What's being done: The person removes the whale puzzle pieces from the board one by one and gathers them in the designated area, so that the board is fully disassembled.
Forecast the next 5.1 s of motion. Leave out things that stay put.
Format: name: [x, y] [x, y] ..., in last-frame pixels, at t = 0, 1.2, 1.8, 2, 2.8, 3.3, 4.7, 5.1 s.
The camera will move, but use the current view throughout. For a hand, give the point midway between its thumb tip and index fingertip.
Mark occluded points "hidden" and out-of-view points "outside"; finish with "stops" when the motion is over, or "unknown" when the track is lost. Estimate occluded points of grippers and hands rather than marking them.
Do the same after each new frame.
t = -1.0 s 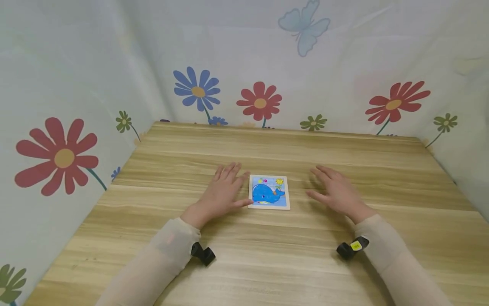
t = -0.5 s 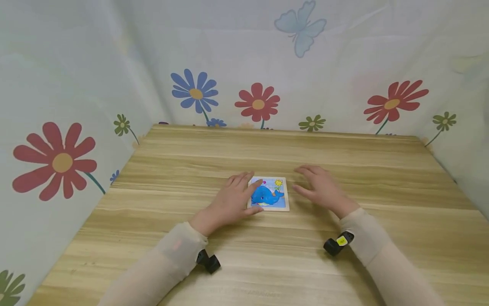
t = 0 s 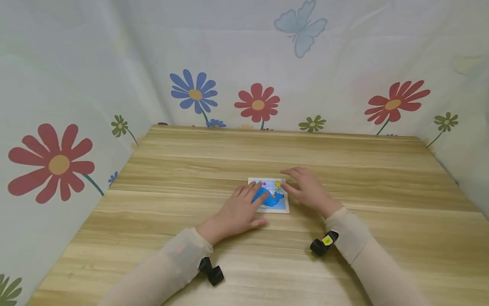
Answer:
light blue corner puzzle piece: [255, 182] [255, 182] [255, 184] [255, 183] [255, 183] [258, 182] [287, 179] [293, 185]
right hand: [275, 178] [255, 180] [254, 183] [254, 183] [255, 180] [255, 176] [284, 172] [289, 178]

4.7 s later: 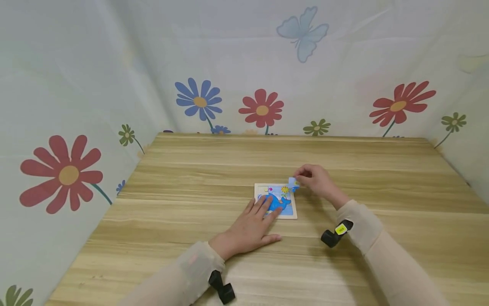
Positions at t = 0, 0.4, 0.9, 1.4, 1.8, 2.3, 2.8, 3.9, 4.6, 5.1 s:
light blue corner puzzle piece: [293, 184] [299, 190] stops
right hand: [290, 177] [295, 183] [296, 184] [295, 182] [294, 178] [285, 173] [273, 173] [262, 188] stops

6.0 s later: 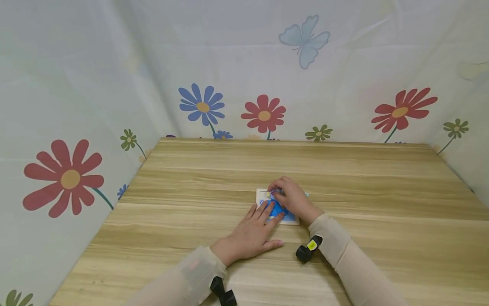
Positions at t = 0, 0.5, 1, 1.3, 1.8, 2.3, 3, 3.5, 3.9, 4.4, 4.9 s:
puzzle piece with pink dot: [276, 194] [275, 194] [276, 191] [279, 189] [292, 186] [303, 188] [315, 194] [317, 197] [318, 197] [318, 198] [324, 198]
right hand: [265, 191] [266, 190] [268, 186] [272, 183] [284, 180] [293, 181] [305, 187] [307, 190] [307, 191] [306, 190] [300, 188]

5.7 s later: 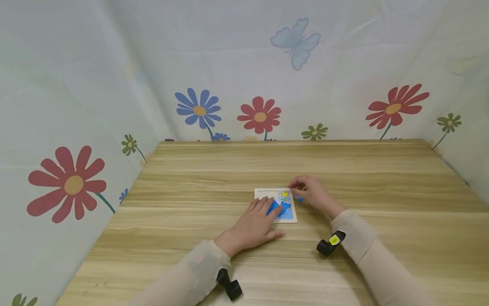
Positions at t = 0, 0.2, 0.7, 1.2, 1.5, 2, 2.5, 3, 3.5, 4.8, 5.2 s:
puzzle piece with yellow sun: [285, 195] [285, 195] [285, 194] [286, 195] [286, 194] [285, 194] [285, 193] [285, 193] [286, 194] [321, 190] [325, 196]
right hand: [284, 188] [280, 190] [277, 194] [274, 196] [275, 196] [276, 196] [275, 191] [276, 190] [279, 188] [310, 185] [315, 188]

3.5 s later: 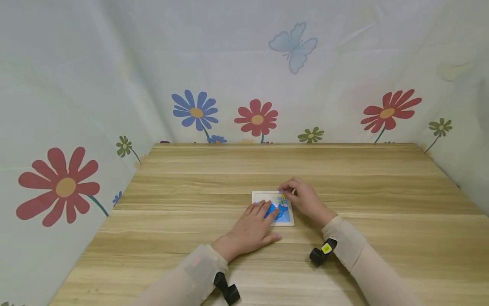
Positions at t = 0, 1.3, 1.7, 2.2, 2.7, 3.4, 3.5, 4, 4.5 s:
puzzle piece with yellow sun: [283, 196] [318, 192] [322, 198] [326, 200] stops
right hand: [276, 190] [308, 187] [312, 191] [315, 194] [316, 194] [311, 192] [308, 190] [297, 191] [284, 195]

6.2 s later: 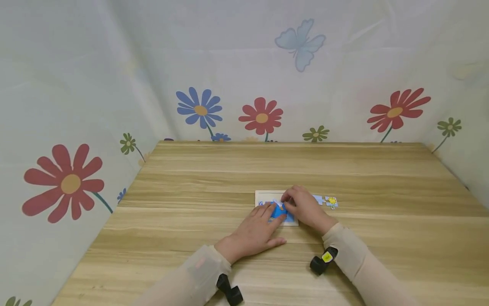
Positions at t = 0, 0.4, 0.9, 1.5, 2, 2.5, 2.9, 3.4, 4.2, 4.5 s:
blue whale tail puzzle piece: [287, 207] [287, 207] [287, 207] [287, 208] [296, 199] [315, 191] [322, 194] [331, 202] [335, 214] [335, 214]
right hand: [278, 201] [278, 201] [277, 200] [278, 201] [287, 192] [303, 185] [311, 186] [318, 197] [321, 207] [322, 207]

